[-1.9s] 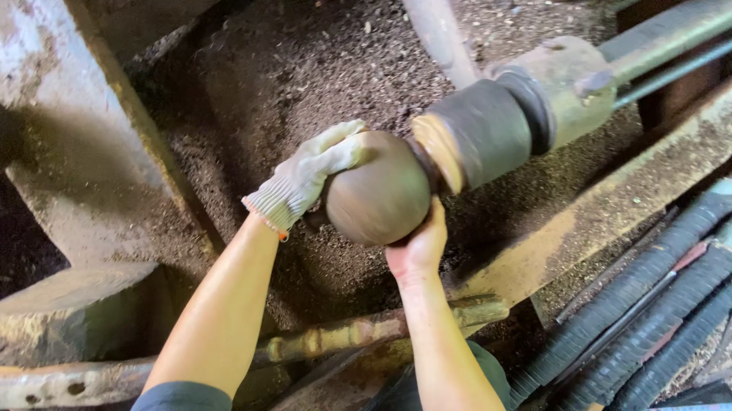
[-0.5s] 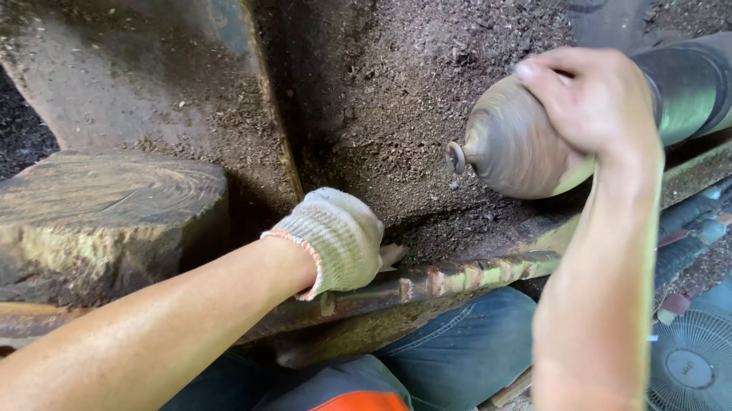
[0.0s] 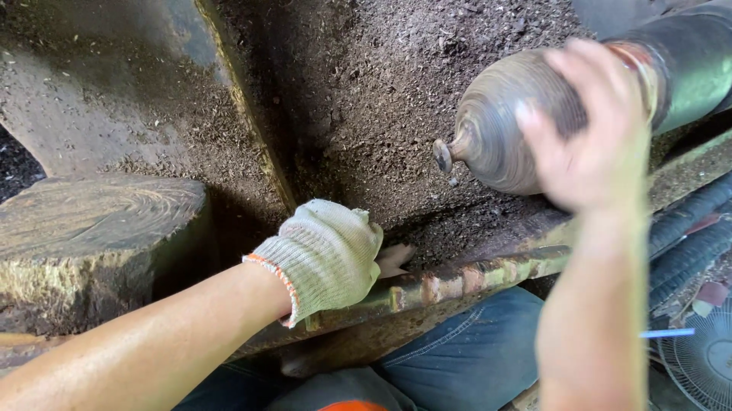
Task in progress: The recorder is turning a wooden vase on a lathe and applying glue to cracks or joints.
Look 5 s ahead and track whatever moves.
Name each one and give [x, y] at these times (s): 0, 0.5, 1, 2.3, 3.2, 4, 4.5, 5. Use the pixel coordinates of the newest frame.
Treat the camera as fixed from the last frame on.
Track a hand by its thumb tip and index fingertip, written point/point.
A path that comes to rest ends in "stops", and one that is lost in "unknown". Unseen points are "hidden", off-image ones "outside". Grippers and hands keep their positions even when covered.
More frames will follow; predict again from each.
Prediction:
round wooden vase: [524, 122] [533, 116] [528, 113] [550, 104] stops
small plastic glue bottle: hidden hidden hidden [489, 258] [502, 227] [491, 222] [494, 233] [497, 229]
left hand: [373, 268]/[356, 246] [375, 265]/[365, 236] [382, 266]/[359, 232] [388, 262]/[385, 226] [389, 254]/[390, 214] [392, 251]/[391, 213] [396, 254]/[399, 208] [397, 243]/[398, 201]
right hand: [543, 97]/[584, 43] [529, 118]/[563, 76] [542, 102]/[576, 62] [469, 262]/[513, 256] [476, 224]/[528, 223] [466, 221]/[510, 212] [470, 237]/[514, 218] [473, 233]/[517, 218]

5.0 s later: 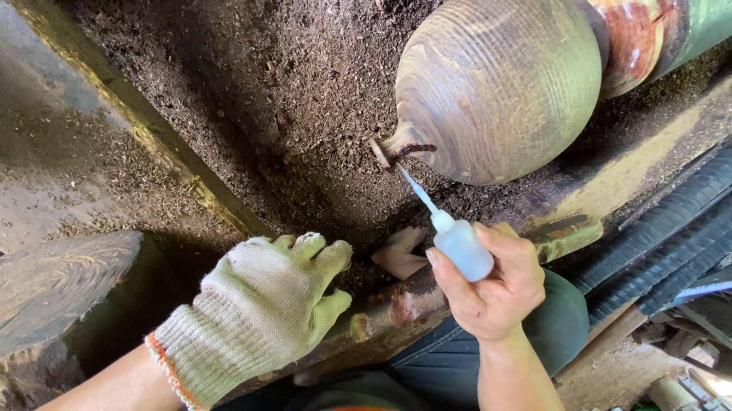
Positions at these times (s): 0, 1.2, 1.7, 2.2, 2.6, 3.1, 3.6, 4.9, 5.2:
round wooden vase: [498, 89] [498, 89] [498, 89] [498, 89] [491, 105] [472, 103] [479, 87] hidden [492, 98]
small plastic glue bottle: [462, 247] [465, 238] [458, 240] [378, 285] [252, 221] [268, 211] [282, 214] [275, 236] [321, 247]
left hand: [347, 285]/[344, 231] [347, 303]/[342, 252] [347, 303]/[342, 252] [413, 328]/[376, 242] [298, 240]/[264, 169] [294, 240]/[266, 219] [316, 246]/[283, 221] [324, 248]/[274, 196] [368, 271]/[329, 203]
right hand: [437, 253]/[482, 231] [442, 236]/[489, 226] [434, 241]/[480, 229] [364, 296]/[419, 274] [471, 52]/outside [474, 73]/[490, 10] [450, 32]/outside unknown

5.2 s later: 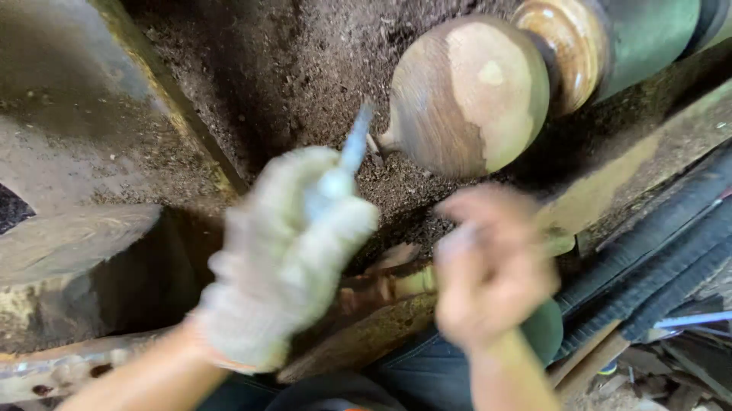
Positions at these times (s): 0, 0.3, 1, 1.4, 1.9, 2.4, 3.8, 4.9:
round wooden vase: [467, 98] [467, 98] [467, 98] [467, 98] [467, 98] [476, 77] [430, 79] [430, 79]
small plastic glue bottle: [331, 192] [435, 246] [450, 226] [449, 227] [580, 211] [619, 182] [594, 153] [589, 167]
left hand: [367, 207]/[340, 164] [461, 273]/[435, 222] [460, 336]/[435, 309] [467, 328]/[436, 308] [501, 177]/[470, 143] [505, 139]/[521, 43] [335, 292]/[307, 239] [294, 180]/[269, 144]
right hand: [477, 222]/[480, 195] [424, 280]/[463, 247] [443, 239]/[464, 215] [444, 237]/[464, 213] [571, 225]/[593, 201] [636, 191]/[636, 170] [582, 163]/[613, 134] [576, 178]/[607, 149]

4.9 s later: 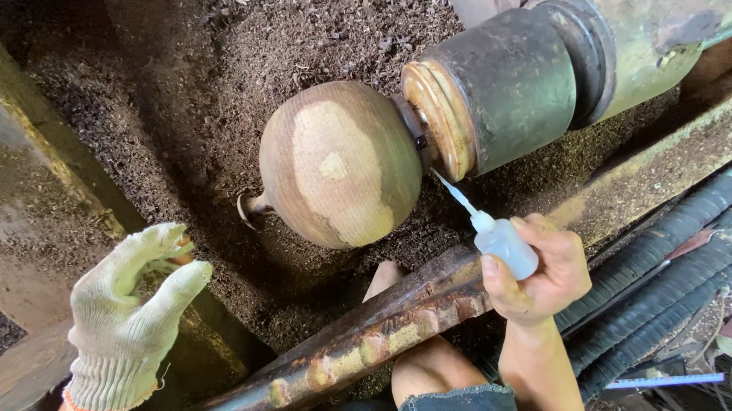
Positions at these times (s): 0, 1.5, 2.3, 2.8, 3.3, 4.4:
small plastic glue bottle: [504, 245] [397, 288] [247, 272] [255, 278] stops
cylindrical metal lathe chuck: [499, 91] [499, 91] [499, 91] [499, 91] [478, 78] [480, 87]
left hand: [203, 267]/[180, 231] [294, 334]/[276, 275] [270, 279]/[256, 238] [278, 289]/[267, 242] [279, 288]/[269, 240] [283, 289]/[275, 246]
right hand: [490, 257]/[524, 226] [386, 317]/[416, 292] [511, 202]/[530, 193] [494, 217]/[503, 217] [422, 173]/[411, 145] [459, 186]/[426, 151]

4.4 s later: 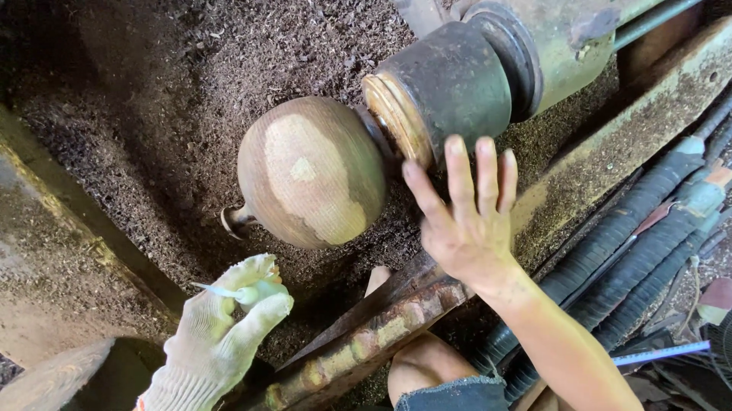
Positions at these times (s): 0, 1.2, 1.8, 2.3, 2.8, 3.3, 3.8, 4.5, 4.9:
small plastic glue bottle: [258, 295] [416, 239] [413, 241] [416, 226] [395, 273] [216, 290] [247, 285] [271, 290] [299, 306]
left hand: [282, 302]/[271, 263] [445, 249]/[437, 242] [444, 250]/[434, 236] [447, 231]/[441, 228] [423, 293]/[405, 254] [249, 303]/[232, 257] [282, 297]/[253, 248] [303, 307]/[280, 266] [331, 325]/[305, 265]
right hand: [439, 186]/[401, 157] [503, 224]/[532, 200] [499, 193]/[507, 193] [511, 210]/[521, 212] [506, 209]/[515, 208] [395, 166]/[383, 139] [420, 191]/[385, 153] [423, 165]/[378, 126] [427, 228]/[421, 220]

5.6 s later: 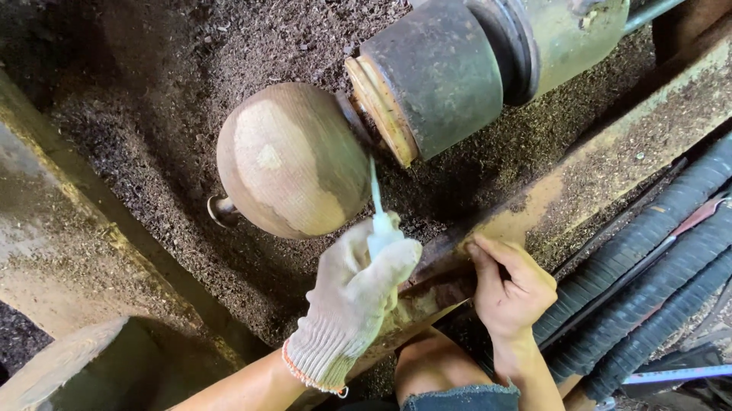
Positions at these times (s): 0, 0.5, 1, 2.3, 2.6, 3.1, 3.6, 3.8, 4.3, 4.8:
round wooden vase: [294, 160] [294, 160] [294, 160] [295, 173] [298, 173] [296, 168] [292, 173] [295, 173] [292, 171] [298, 182]
small plastic glue bottle: [385, 240] [388, 242] [380, 221] [384, 289] [391, 285] [392, 219] [403, 264] [405, 263] [393, 229] [389, 223]
cylindrical metal lathe chuck: [430, 78] [430, 78] [430, 78] [429, 85] [427, 92] [426, 93] [416, 91] [420, 86] [426, 85] [423, 100]
left hand: [409, 248]/[402, 226] [413, 248]/[411, 250] [403, 225]/[404, 230] [413, 313]/[407, 285] [417, 304]/[409, 282] [422, 225]/[421, 239] [431, 274]/[422, 255] [435, 275]/[425, 256] [425, 234]/[417, 250] [417, 220]/[418, 238]
right hand: [476, 240]/[479, 234] [475, 237]/[475, 236] [475, 238]/[475, 247] [438, 132]/[431, 113] [408, 73]/[402, 53] [366, 23]/[399, 50] [402, 67]/[389, 59] [427, 112]/[425, 92] [431, 107]/[434, 87] [384, 47]/[389, 52]

